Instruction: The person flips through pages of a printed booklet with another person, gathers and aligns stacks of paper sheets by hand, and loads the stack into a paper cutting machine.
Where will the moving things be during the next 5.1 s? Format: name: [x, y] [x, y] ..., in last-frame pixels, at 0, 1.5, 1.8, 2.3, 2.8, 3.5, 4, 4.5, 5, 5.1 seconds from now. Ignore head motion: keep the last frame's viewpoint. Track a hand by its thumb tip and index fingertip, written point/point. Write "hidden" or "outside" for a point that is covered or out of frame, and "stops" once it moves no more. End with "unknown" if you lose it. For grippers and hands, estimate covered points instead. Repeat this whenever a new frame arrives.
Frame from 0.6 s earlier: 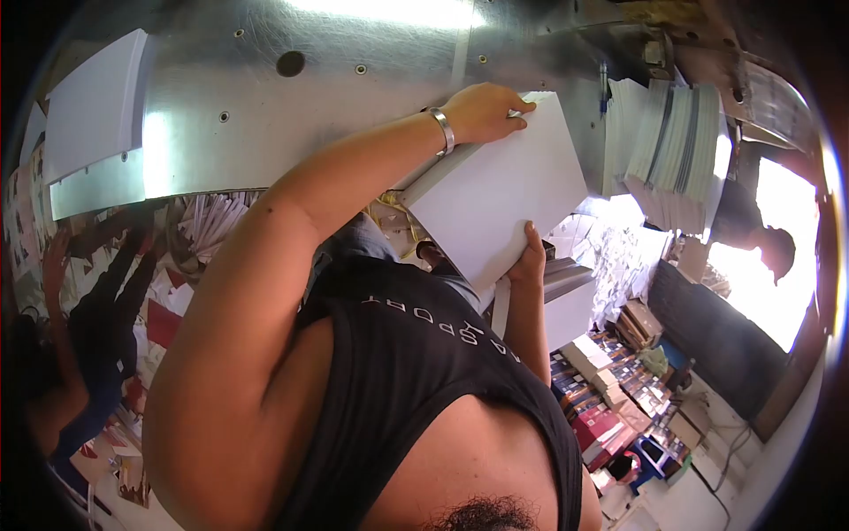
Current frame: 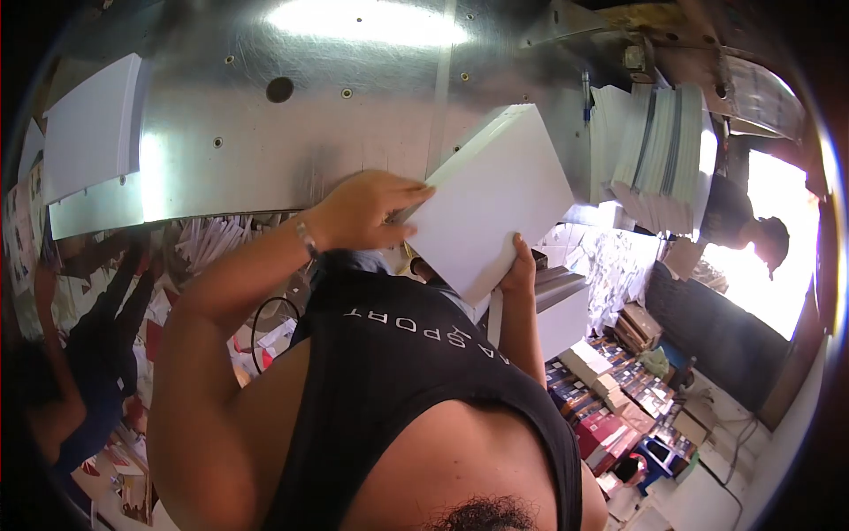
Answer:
thick stack of white paper booklets: [491, 202] [496, 211] [489, 159] [463, 162] [463, 133] [419, 148] [414, 140] [416, 136] [418, 142] [419, 143]
left hand: [412, 227]/[430, 191] [517, 287]/[568, 285] [507, 250]/[556, 225] [378, 106]/[451, 10] [366, 126]/[358, 48] [336, 143]/[325, 111] [319, 140]/[303, 90] [320, 137]/[310, 98] [330, 139]/[316, 107] [328, 143]/[312, 109]
right hand: [516, 235]/[500, 221] [512, 222]/[479, 205] [534, 311]/[566, 224] [486, 233]/[518, 214] [530, 209]/[560, 185] [480, 202]/[501, 190] [470, 197]/[501, 182] [475, 196]/[497, 187] [472, 194]/[486, 189] [470, 194]/[484, 189]

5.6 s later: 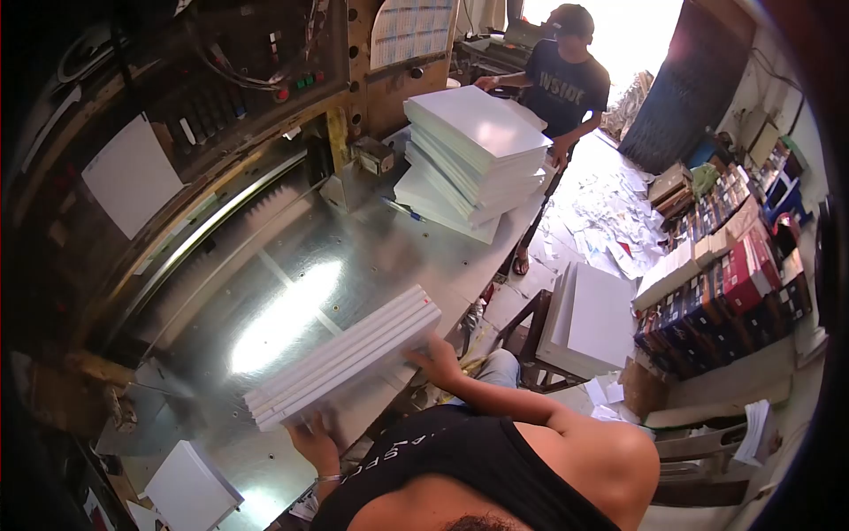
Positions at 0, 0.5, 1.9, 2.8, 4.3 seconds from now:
thick stack of white paper booklets: [349, 365] [356, 365] [326, 373] [212, 311] [179, 285]
left hand: [314, 414]/[284, 404] [318, 411]/[293, 405] [300, 421]/[293, 422] [185, 346]/[171, 361] [161, 304]/[173, 327]
right hand: [407, 353]/[414, 336] [412, 353]/[417, 338] [393, 347]/[393, 344] [262, 279]/[263, 282] [208, 241]/[209, 252]

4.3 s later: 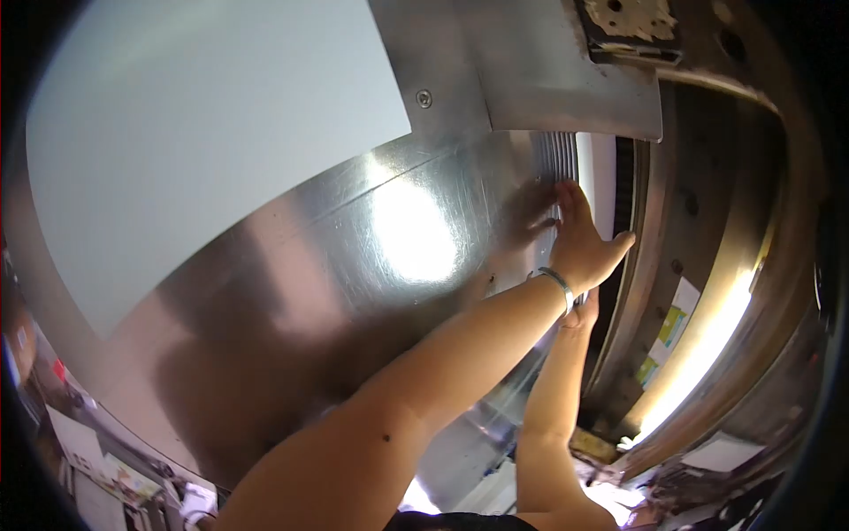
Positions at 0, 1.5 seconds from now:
thick stack of white paper booklets: [590, 219] [584, 198]
left hand: [626, 236]/[564, 183] [616, 252]/[569, 191]

